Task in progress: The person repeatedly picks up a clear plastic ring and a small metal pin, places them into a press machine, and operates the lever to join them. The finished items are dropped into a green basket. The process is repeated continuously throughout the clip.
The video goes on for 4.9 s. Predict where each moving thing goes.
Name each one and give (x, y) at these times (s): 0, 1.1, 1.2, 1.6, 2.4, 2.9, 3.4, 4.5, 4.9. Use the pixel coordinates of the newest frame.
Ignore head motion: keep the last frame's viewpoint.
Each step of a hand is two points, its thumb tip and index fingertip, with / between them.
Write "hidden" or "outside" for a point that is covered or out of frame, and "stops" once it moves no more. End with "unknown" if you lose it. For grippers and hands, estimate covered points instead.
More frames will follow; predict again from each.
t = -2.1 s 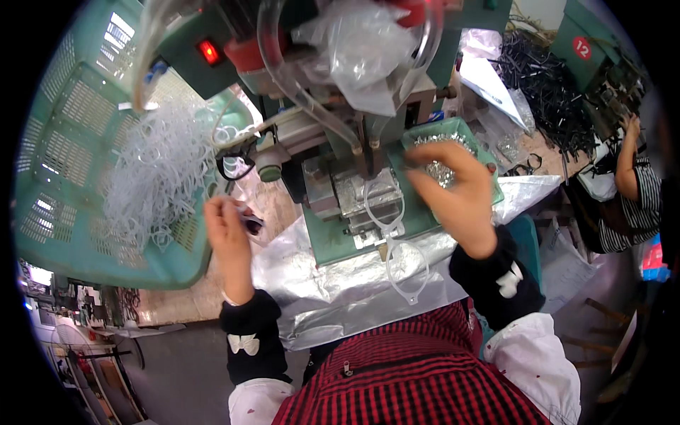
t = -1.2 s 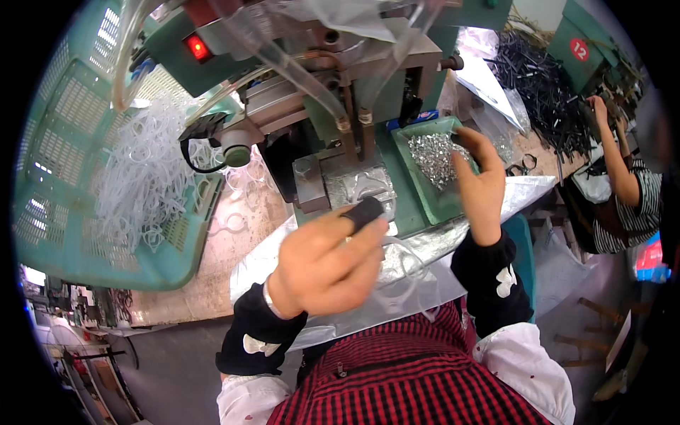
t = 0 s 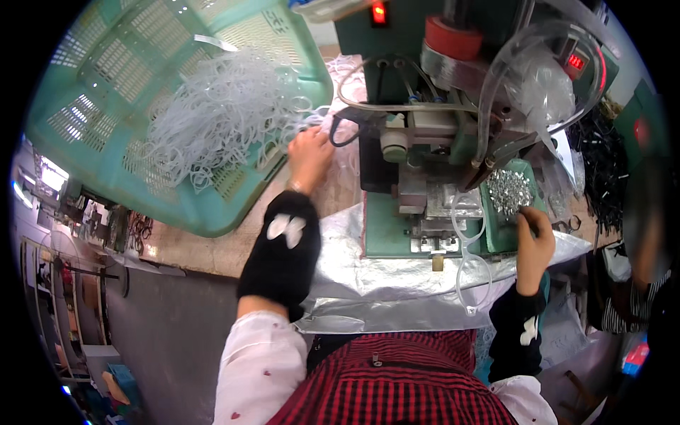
clear plastic eyeglass frame: hidden (406, 181) (464, 258) (471, 253) (470, 258) (469, 262) (469, 262) hidden hidden
clear plastic eyeglass frame: hidden hidden hidden hidden hidden hidden (248, 140) (461, 258) (468, 251)
left hand: (329, 142)/(325, 137) (364, 191)/(368, 177) (431, 258)/(440, 256) (450, 264)/(462, 262) (462, 228)/(478, 123) (319, 138)/(319, 135) (242, 138)/(245, 128) (449, 277)/(462, 267) (351, 294)/(348, 293)
right hand: (524, 219)/(526, 211) (468, 213)/(482, 165) (483, 205)/(492, 164) (513, 227)/(517, 223) (524, 196)/(524, 190) (502, 214)/(503, 203) (461, 193)/(473, 159) (507, 231)/(513, 227) (517, 222)/(519, 214)

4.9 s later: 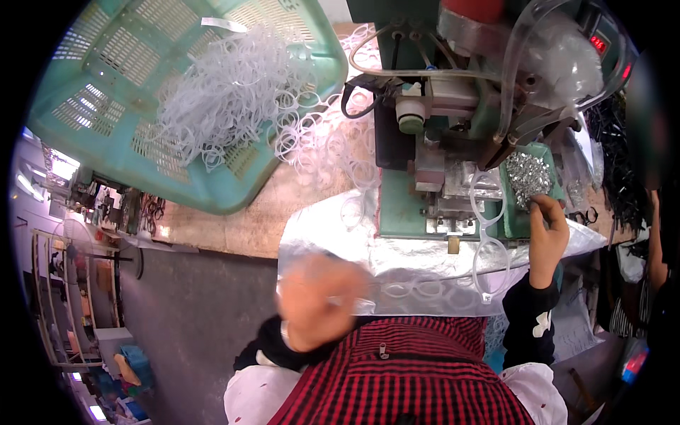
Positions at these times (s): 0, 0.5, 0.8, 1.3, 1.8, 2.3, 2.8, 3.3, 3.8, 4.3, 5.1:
clear plastic eyeglass frame: hidden hidden (259, 125) (324, 159) (484, 233) (480, 231) (480, 231) (480, 231) (480, 231) hidden hidden
clear plastic eyeglass frame: hidden hidden hidden hidden hidden hidden hidden (283, 148) (338, 188) (475, 247) (337, 165)
clear plastic eyeglass frame: hidden hidden hidden hidden hidden hidden hidden hidden hidden (466, 314) (394, 216)
left hand: (361, 273)/(358, 273) (308, 185)/(310, 169) (256, 125)/(258, 120) (308, 166)/(308, 156) (466, 254)/(478, 253) (434, 257)/(454, 250) (285, 117)/(287, 115) (275, 139)/(295, 150) (323, 173)/(342, 184) (477, 236)/(480, 262) (339, 165)/(366, 166)
right hand: (534, 207)/(537, 199) (557, 237)/(560, 232) (528, 215)/(531, 199) (488, 171)/(503, 139) (537, 181)/(542, 162) (526, 186)/(531, 181) (536, 196)/(538, 190) (548, 227)/(551, 219) (488, 170)/(503, 142) (479, 180)/(494, 134) (535, 168)/(539, 163)

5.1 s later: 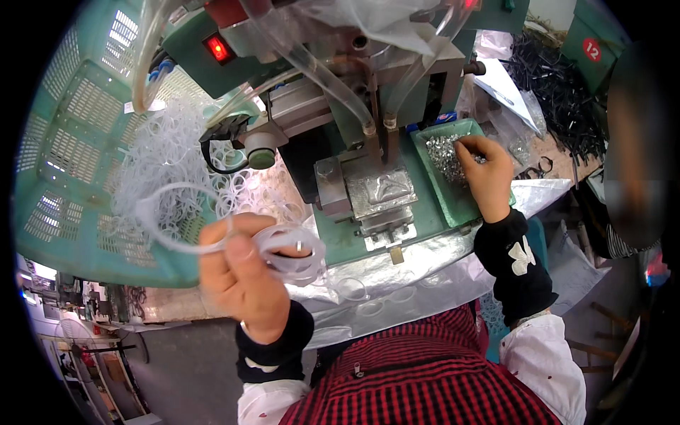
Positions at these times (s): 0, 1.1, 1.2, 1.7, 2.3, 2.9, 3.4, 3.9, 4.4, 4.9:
clear plastic eyeglass frame: (232, 234) (205, 138) (203, 149) (406, 235) (403, 238) (403, 238) (403, 238) hidden hidden hidden
clear plastic eyeglass frame: (292, 260) (282, 182) (281, 189) (417, 290) (415, 302) hidden hidden hidden hidden hidden
clear plastic eyeglass frame: hidden hidden hidden hidden hidden (276, 211) (225, 184) (240, 194) (416, 240) (400, 243)
left hand: (227, 236)/(260, 224) (198, 169)/(218, 152) (196, 180)/(216, 160) (403, 222)/(422, 251) (415, 333)/(411, 335) (276, 196)/(273, 213) (230, 194)/(232, 181) (219, 201)/(210, 186) (404, 250)/(409, 252) (316, 311)/(314, 304)
right hand: (461, 148)/(464, 142) (376, 189)/(399, 143) (377, 193)/(401, 144) (472, 133)/(464, 127) (467, 167)/(469, 159) (459, 174)/(459, 164) (420, 169)/(418, 156) (386, 180)/(395, 135) (488, 177)/(493, 154) (473, 169)/(477, 164)

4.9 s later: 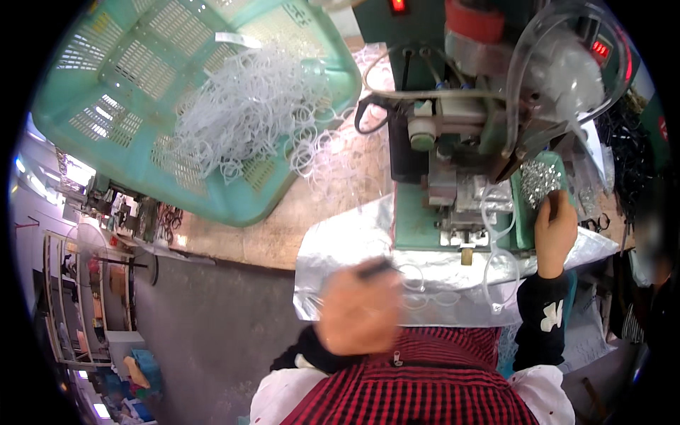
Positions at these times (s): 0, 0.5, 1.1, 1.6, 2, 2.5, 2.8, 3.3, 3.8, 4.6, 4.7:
clear plastic eyeglass frame: hidden hidden (354, 187) (402, 85) (499, 241) (494, 243) (494, 243) (494, 243) (494, 243) hidden hidden
clear plastic eyeglass frame: hidden hidden hidden hidden hidden hidden hidden (298, 152) (345, 179) (494, 246) (490, 244)
left hand: (393, 288)/(396, 280) (306, 149)/(304, 149) (337, 178)/(348, 187) (397, 99)/(394, 80) (489, 222)/(499, 247) (450, 267)/(454, 246) (283, 148)/(274, 143) (301, 160)/(296, 159) (341, 187)/(339, 186) (483, 255)/(491, 256) (482, 257)/(491, 255)
right hand: (548, 200)/(552, 197) (548, 208)/(550, 200) (495, 178)/(504, 151) (496, 178)/(505, 141) (566, 185)/(580, 162) (541, 216)/(545, 214) (553, 208)/(555, 202) (570, 257)/(574, 250) (495, 178)/(511, 146) (557, 199)/(562, 182) (554, 191)/(557, 175)

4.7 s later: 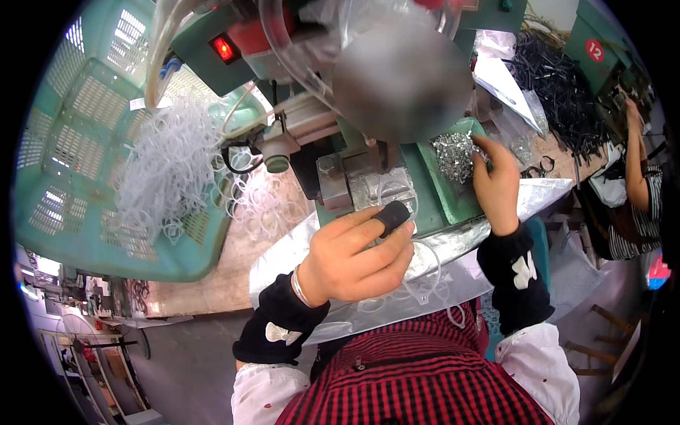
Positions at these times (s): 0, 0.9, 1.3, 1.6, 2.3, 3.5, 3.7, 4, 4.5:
clear plastic eyeglass frame: hidden hidden (247, 190) (242, 189) (405, 234) (406, 236) (406, 236) (406, 236) hidden
clear plastic eyeglass frame: hidden hidden hidden hidden hidden hidden (250, 210) (273, 193) (244, 156)
left hand: (402, 250)/(406, 247) (243, 217)/(245, 211) (256, 198)/(255, 201) (254, 194)/(254, 197) (388, 254)/(391, 252) (275, 209)/(267, 213) (256, 212)/(250, 221) (276, 193)/(284, 193) (241, 149)/(252, 127)
right hand: (478, 158)/(478, 142) (474, 163)/(475, 154) (464, 175)/(464, 166) (401, 171)/(407, 140) (462, 168)/(462, 156) (483, 172)/(484, 164) (510, 206)/(510, 199) (409, 164)/(411, 143) (390, 172)/(400, 133)

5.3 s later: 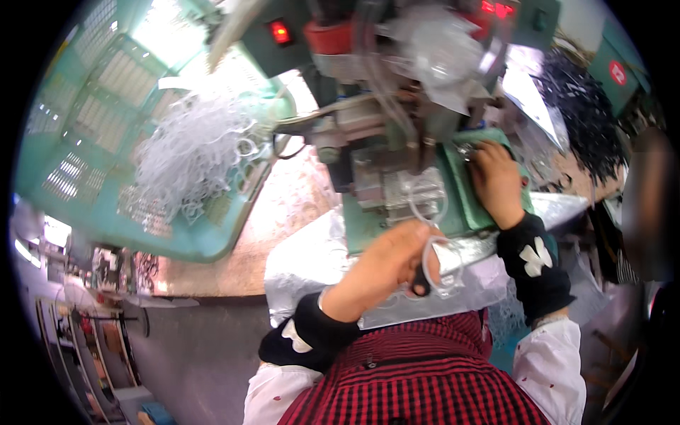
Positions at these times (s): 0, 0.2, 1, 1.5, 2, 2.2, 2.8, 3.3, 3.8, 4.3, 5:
clear plastic eyeglass frame: hidden hidden (265, 184) (304, 205) (374, 211) (435, 229) (432, 231) (432, 231) (432, 231) (432, 231) hidden
clear plastic eyeglass frame: hidden hidden hidden hidden hidden hidden hidden hidden (279, 169) (283, 178) (437, 233)
left hand: (420, 227)/(441, 250) (285, 257)/(288, 256) (274, 186)/(268, 193) (303, 203)/(314, 204) (361, 207)/(376, 195) (427, 213)/(446, 240) (320, 267)/(320, 261) (284, 189)/(276, 193) (283, 174)/(279, 185) (264, 174)/(259, 161) (428, 247)/(429, 247)
right hand: (479, 169)/(480, 159) (531, 182)/(528, 174) (530, 218)/(531, 210) (434, 174)/(446, 141) (436, 187)/(447, 136) (491, 177)/(493, 167) (534, 176)/(528, 170) (490, 172)/(490, 163) (449, 168)/(449, 152) (427, 172)/(435, 137) (469, 150)/(472, 143)

